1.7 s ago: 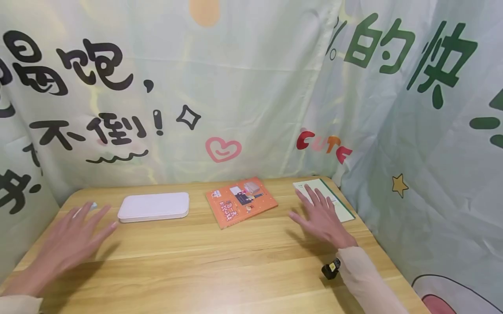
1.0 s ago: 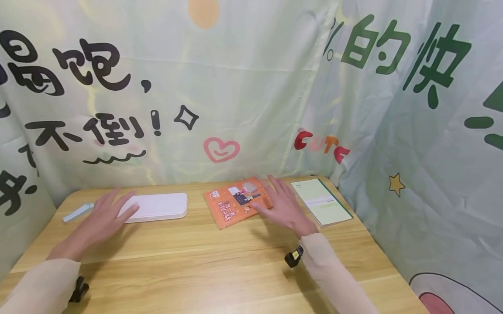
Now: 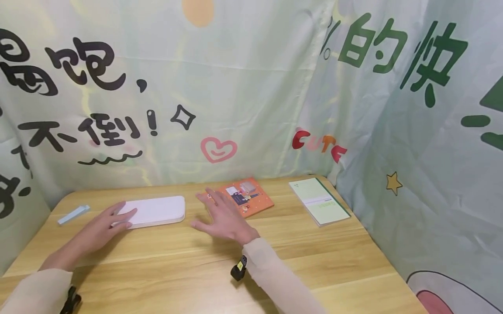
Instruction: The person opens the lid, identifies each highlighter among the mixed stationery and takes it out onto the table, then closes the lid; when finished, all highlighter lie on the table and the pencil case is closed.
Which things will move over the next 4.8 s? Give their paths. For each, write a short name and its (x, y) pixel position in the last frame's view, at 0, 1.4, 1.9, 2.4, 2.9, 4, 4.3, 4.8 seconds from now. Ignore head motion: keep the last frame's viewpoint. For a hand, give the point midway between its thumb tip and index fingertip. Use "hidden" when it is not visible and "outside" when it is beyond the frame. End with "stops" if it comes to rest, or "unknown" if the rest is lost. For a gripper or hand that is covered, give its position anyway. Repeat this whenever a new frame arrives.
white pencil case: (149, 212) (145, 246) (151, 257) (175, 261) (202, 255) (207, 260) stops
left hand: (137, 216) (126, 253) (131, 260) (156, 270) (184, 264) (190, 270) stops
right hand: (197, 209) (173, 248) (182, 260) (207, 264) (232, 259) (236, 262) stops

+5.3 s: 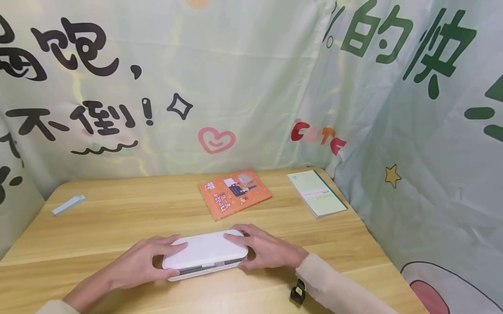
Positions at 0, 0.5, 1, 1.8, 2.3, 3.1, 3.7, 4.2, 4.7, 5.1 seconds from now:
white pencil case: (205, 256) (205, 256) (204, 255) (204, 249) (205, 246) stops
left hand: (187, 260) (184, 253) (178, 239) (178, 256) (183, 254) (184, 259) (189, 256) (190, 257) (193, 256) (196, 258)
right hand: (235, 252) (243, 247) (244, 249) (240, 232) (241, 229) (234, 244) stops

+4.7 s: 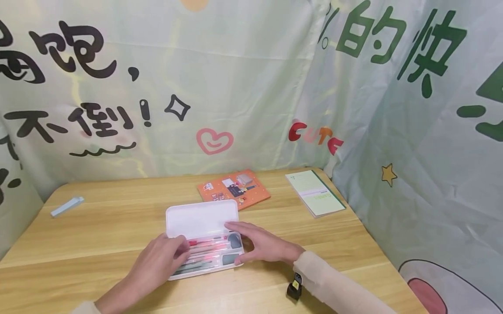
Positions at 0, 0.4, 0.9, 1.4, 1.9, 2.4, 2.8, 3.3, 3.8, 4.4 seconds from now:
orange highlighter: (198, 249) (199, 248) (187, 243) (138, 230) (125, 226) (132, 211) stops
left hand: (192, 256) (194, 258) (181, 246) (118, 232) (107, 227) (115, 212) (113, 212) (113, 212) (115, 211) (153, 247)

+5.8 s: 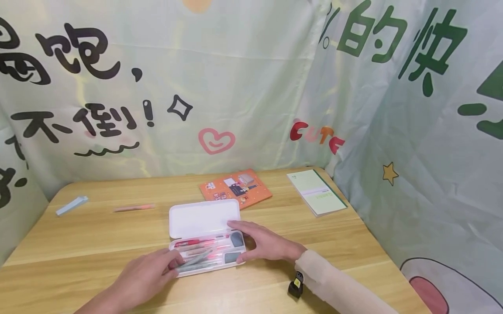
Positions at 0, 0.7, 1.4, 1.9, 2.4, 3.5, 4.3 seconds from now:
gray-green highlighter: (193, 260) (191, 260) (154, 232) (131, 214) stops
left hand: (185, 272) (178, 263) (137, 236) (112, 218) stops

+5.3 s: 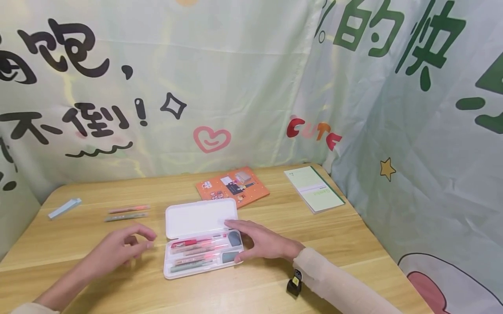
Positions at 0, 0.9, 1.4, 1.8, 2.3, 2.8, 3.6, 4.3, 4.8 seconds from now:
gray-blue highlighter: (192, 265) (192, 265) (192, 266) (192, 268) (190, 266) (184, 261) (132, 233) (124, 228) (124, 226)
left hand: (156, 242) (182, 268) (179, 272) (180, 279) (180, 272) (170, 259) (115, 236) (108, 227) (108, 227)

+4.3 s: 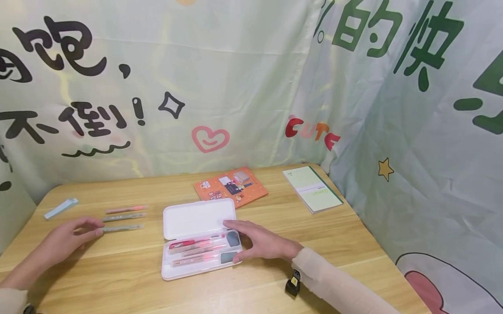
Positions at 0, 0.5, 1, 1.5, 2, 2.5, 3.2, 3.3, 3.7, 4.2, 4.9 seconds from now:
pink highlighter: (193, 249) (193, 249) (193, 249) (193, 249) (193, 249) (193, 249) (193, 249) (193, 249) (189, 247) (156, 229) (118, 231)
left hand: (105, 227) (105, 228) (106, 228) (111, 225) (144, 234) (174, 252) (180, 256) (180, 255) (175, 249) (142, 232) (99, 234)

